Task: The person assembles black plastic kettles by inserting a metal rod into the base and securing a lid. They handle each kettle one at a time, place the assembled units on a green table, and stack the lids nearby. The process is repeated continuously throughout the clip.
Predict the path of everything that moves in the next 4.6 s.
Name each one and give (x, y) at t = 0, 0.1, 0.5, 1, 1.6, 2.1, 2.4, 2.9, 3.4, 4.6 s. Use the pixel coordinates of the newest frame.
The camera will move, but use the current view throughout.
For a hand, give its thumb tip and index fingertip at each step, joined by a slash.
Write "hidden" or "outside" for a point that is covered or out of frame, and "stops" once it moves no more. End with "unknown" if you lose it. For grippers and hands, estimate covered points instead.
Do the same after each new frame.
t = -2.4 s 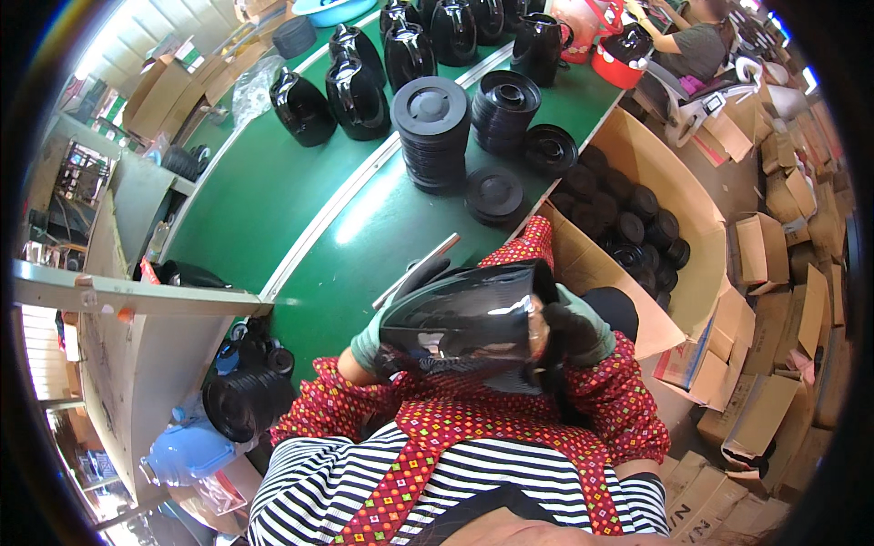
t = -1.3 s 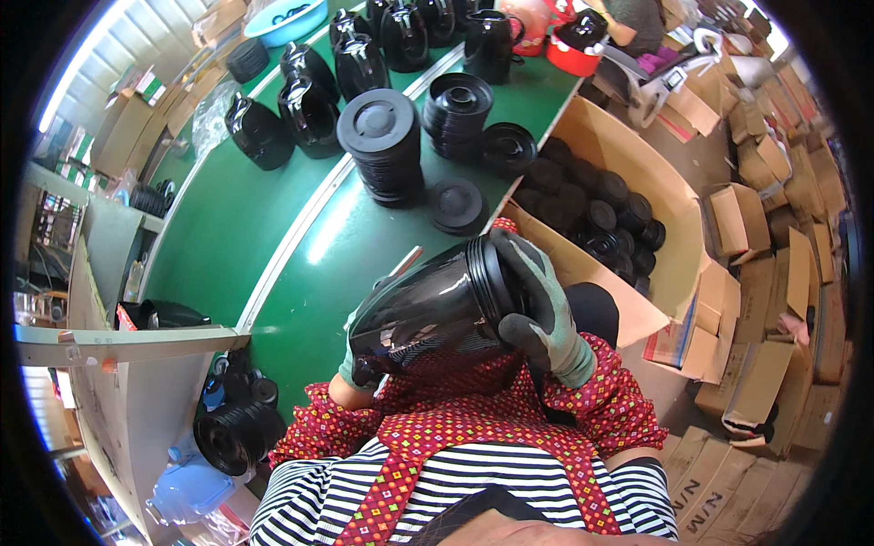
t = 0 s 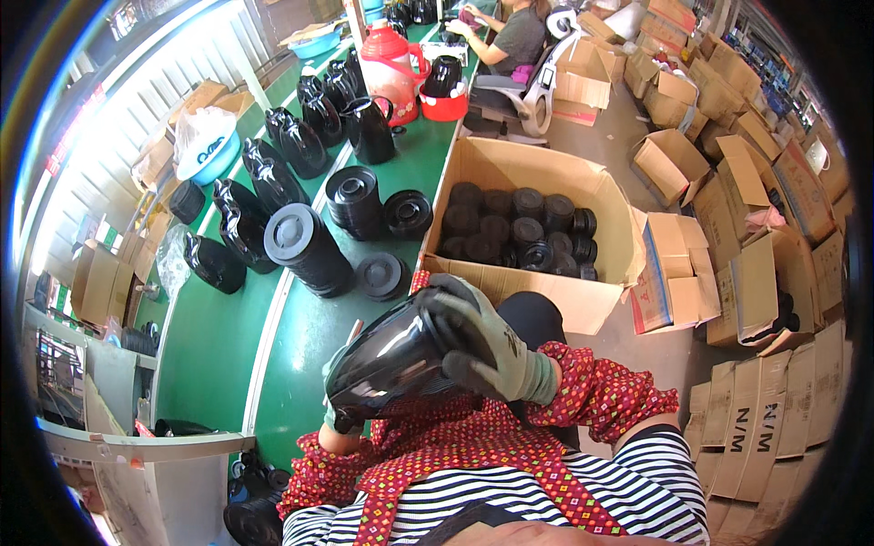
glossy black kettle: (403, 358) (402, 355) (400, 361) (416, 369) (425, 335) (414, 389) (408, 377) (395, 344) (433, 356) (483, 386)
round black base lid: (457, 334) (474, 328) (485, 345) (508, 363) (514, 322) (472, 372) (478, 357) hidden hidden (466, 343)
metal T-handle rod tool: (354, 334) (354, 334) (354, 334) (354, 334) (354, 334) (354, 334) (354, 334) hidden hidden (348, 358)
left hand: (396, 371)/(375, 333) (382, 367)/(361, 333) (378, 388)/(361, 333) (384, 385)/(373, 331) (376, 332)/(372, 297) (430, 395)/(433, 357) (419, 371)/(418, 337) (363, 328)/(360, 297) (409, 400)/(432, 340) (344, 391)/(308, 347)
right hand: (442, 349)/(426, 300) (454, 310)/(431, 306) (497, 353)/(463, 285) (517, 352)/(470, 292) (517, 300)/(478, 266) (488, 447)/(450, 361) (471, 405)/(453, 340) (424, 391)/(426, 310) (474, 393)/(439, 347) (462, 335)/(465, 321)

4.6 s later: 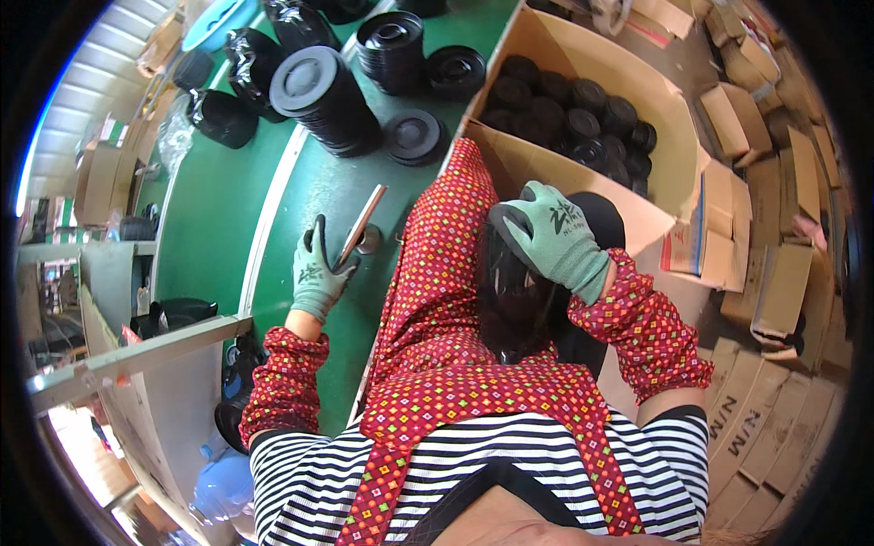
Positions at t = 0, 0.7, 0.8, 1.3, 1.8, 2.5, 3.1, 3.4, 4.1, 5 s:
glossy black kettle: (516, 289) (531, 197) (528, 231) (507, 194) (563, 223) (568, 229) (539, 242) (536, 210) (532, 245) (531, 238)
round black base lid: (508, 235) (522, 195) (531, 220) (496, 208) (556, 241) (547, 227) (521, 259) (525, 229) (532, 231) (528, 247)
metal T-handle rod tool: (361, 228) (449, 173) (477, 183) (496, 192) (513, 200) (540, 215) (501, 209) (509, 207) (537, 199) (526, 240)
left hand: (352, 266)/(316, 215) (431, 203)/(429, 147) (454, 186)/(464, 135) (606, 265)/(630, 206) (557, 304)/(598, 261) (542, 142)/(550, 178) (518, 203)/(494, 146) (500, 204)/(519, 148) (524, 163)/(539, 150) (499, 223)/(498, 216)
right hand: (504, 223)/(509, 207) (482, 147)/(449, 96) (483, 144)/(468, 118) (512, 190)/(492, 153) (495, 186)/(482, 177) (514, 204)/(499, 178) (482, 220)/(487, 184) (512, 220)/(527, 182) (530, 212)/(545, 178) (520, 236)/(538, 201)

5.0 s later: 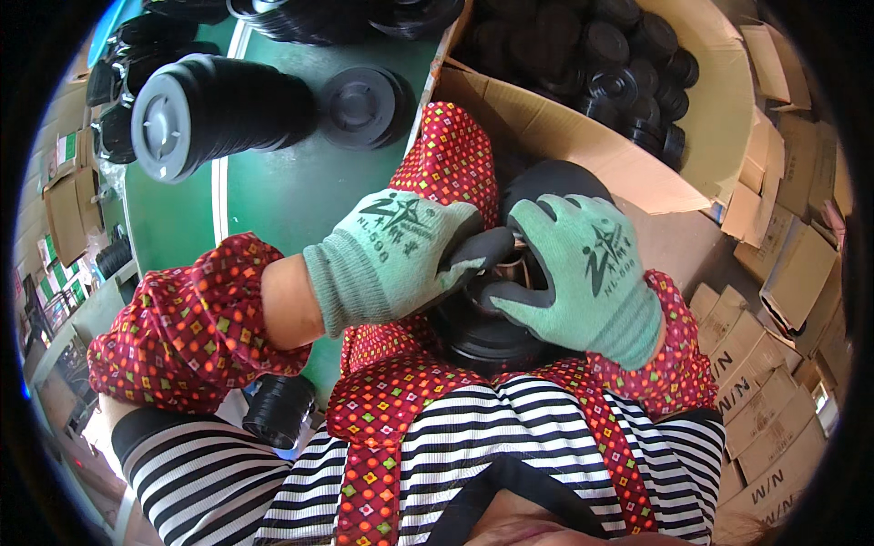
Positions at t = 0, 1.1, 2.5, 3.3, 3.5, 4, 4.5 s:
glossy black kettle: (492, 328) (477, 351) (285, 346) (148, 168) (130, 95) stops
round black base lid: (494, 311) (494, 288) (406, 224) hidden hidden hidden hidden
metal T-handle rod tool: (503, 259) (316, 217) hidden (293, 280) (293, 280) hidden hidden
left hand: (461, 264)/(464, 238) (302, 260)/(296, 260) (313, 354)/(304, 309) (170, 151)/(182, 145) (183, 214)/(169, 210) (524, 140)/(528, 108) (541, 69)/(520, 27)
right hand: (485, 292)/(518, 230) (500, 334)/(500, 275) (401, 212)/(376, 161) (478, 180)/(443, 176) (505, 161)/(458, 159) (658, 90)/(652, 92) (626, 80)/(625, 78)

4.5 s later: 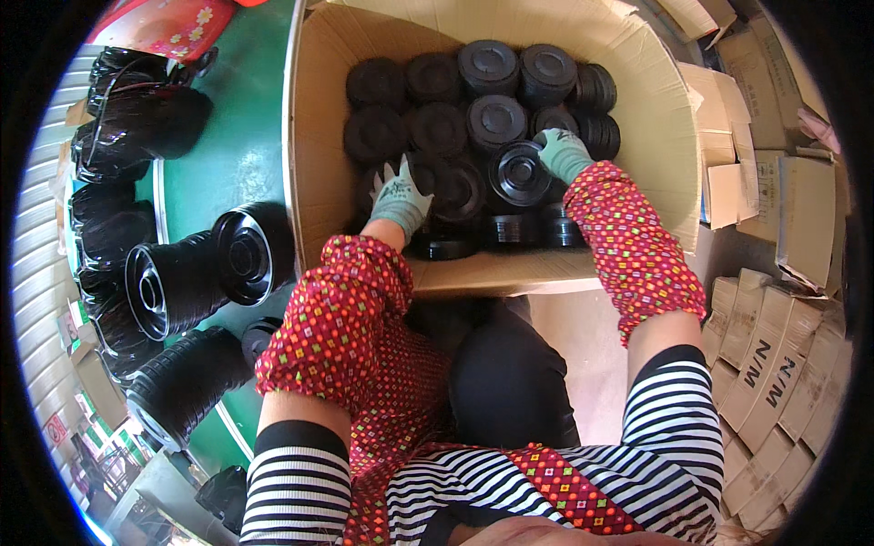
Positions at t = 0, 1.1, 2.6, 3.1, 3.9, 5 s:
stack of black lids: (451, 191) (465, 132) (443, 203) (438, 202) (407, 200) (236, 355)
left hand: (436, 195)/(403, 153) (459, 144)/(438, 116) (446, 247)/(432, 210) (453, 234)/(407, 212) (417, 260)/(371, 210) (246, 345)/(265, 311)
right hand: (536, 147)/(537, 142) (517, 133)/(508, 126) (445, 156)/(465, 160) (437, 164)/(454, 162) (477, 150)/(474, 140) (263, 390)/(217, 378)

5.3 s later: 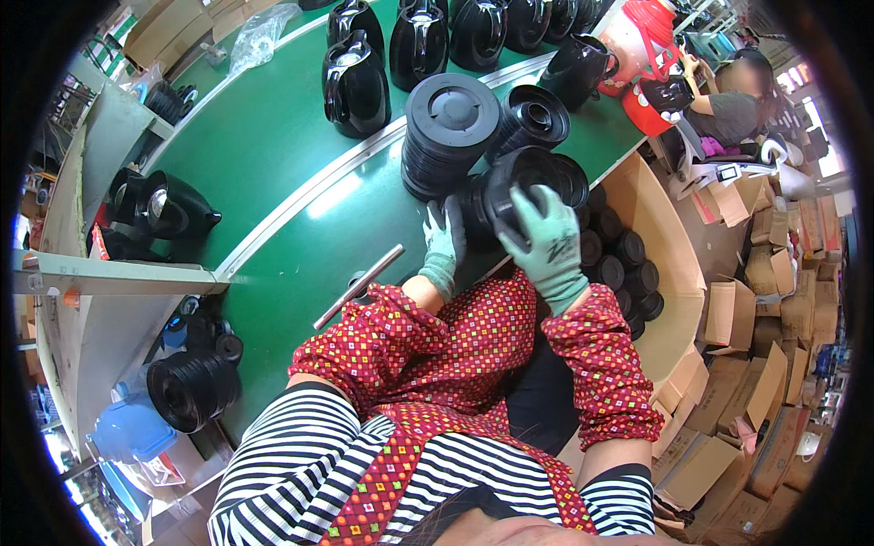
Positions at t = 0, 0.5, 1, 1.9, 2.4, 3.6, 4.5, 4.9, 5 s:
stack of black lids: (500, 199) (512, 207) (517, 204) (507, 212) (483, 207) (505, 219) stops
tall stack of black lids: (448, 134) (448, 134) (448, 134) (464, 141) (444, 132) (461, 150) stops
glossy black kettle: (178, 209) (178, 209) (178, 209) (178, 209) (178, 209) (179, 193) (505, 389) (466, 382) (445, 361)
round black base lid: (526, 188) (562, 193) (547, 199) (520, 204) (487, 201) (508, 198) stops
left hand: (458, 221)/(445, 194) (467, 208)/(445, 182) (478, 212)/(450, 186) (494, 142)/(510, 96) (444, 161)/(459, 103) (198, 193)/(175, 179) (413, 345)/(424, 259) (440, 375)/(459, 300) (437, 363)/(452, 290)
right hand: (500, 229)/(512, 188) (583, 208)/(582, 191) (581, 210)/(568, 199) (527, 205)/(520, 183) (489, 199)/(508, 175) (557, 275)/(552, 253) (570, 397)/(551, 363) (541, 397)/(507, 357) (511, 362)/(485, 330)

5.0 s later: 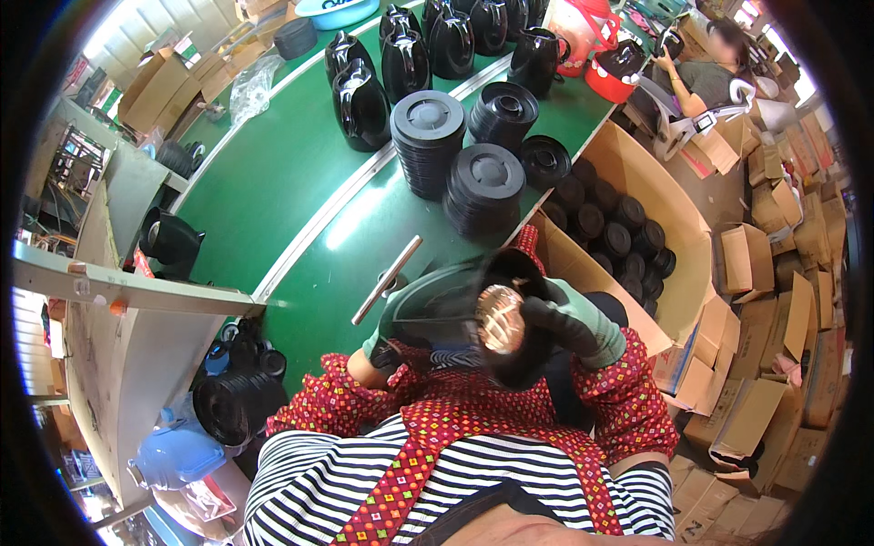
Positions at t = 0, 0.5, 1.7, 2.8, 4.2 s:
glossy black kettle: (464, 317) (417, 318) (558, 309) (557, 366) (536, 374)
round black base lid: (489, 172) (520, 175) (616, 312) hidden hidden
left hand: (462, 333)/(462, 266) (467, 322)/(457, 262) (502, 312)/(505, 266) (509, 325)/(542, 292) (486, 325)/(496, 300)
right hand: (523, 302)/(497, 288) (505, 188)/(513, 141) (598, 325)/(605, 265) (600, 340)/(608, 267) unknown

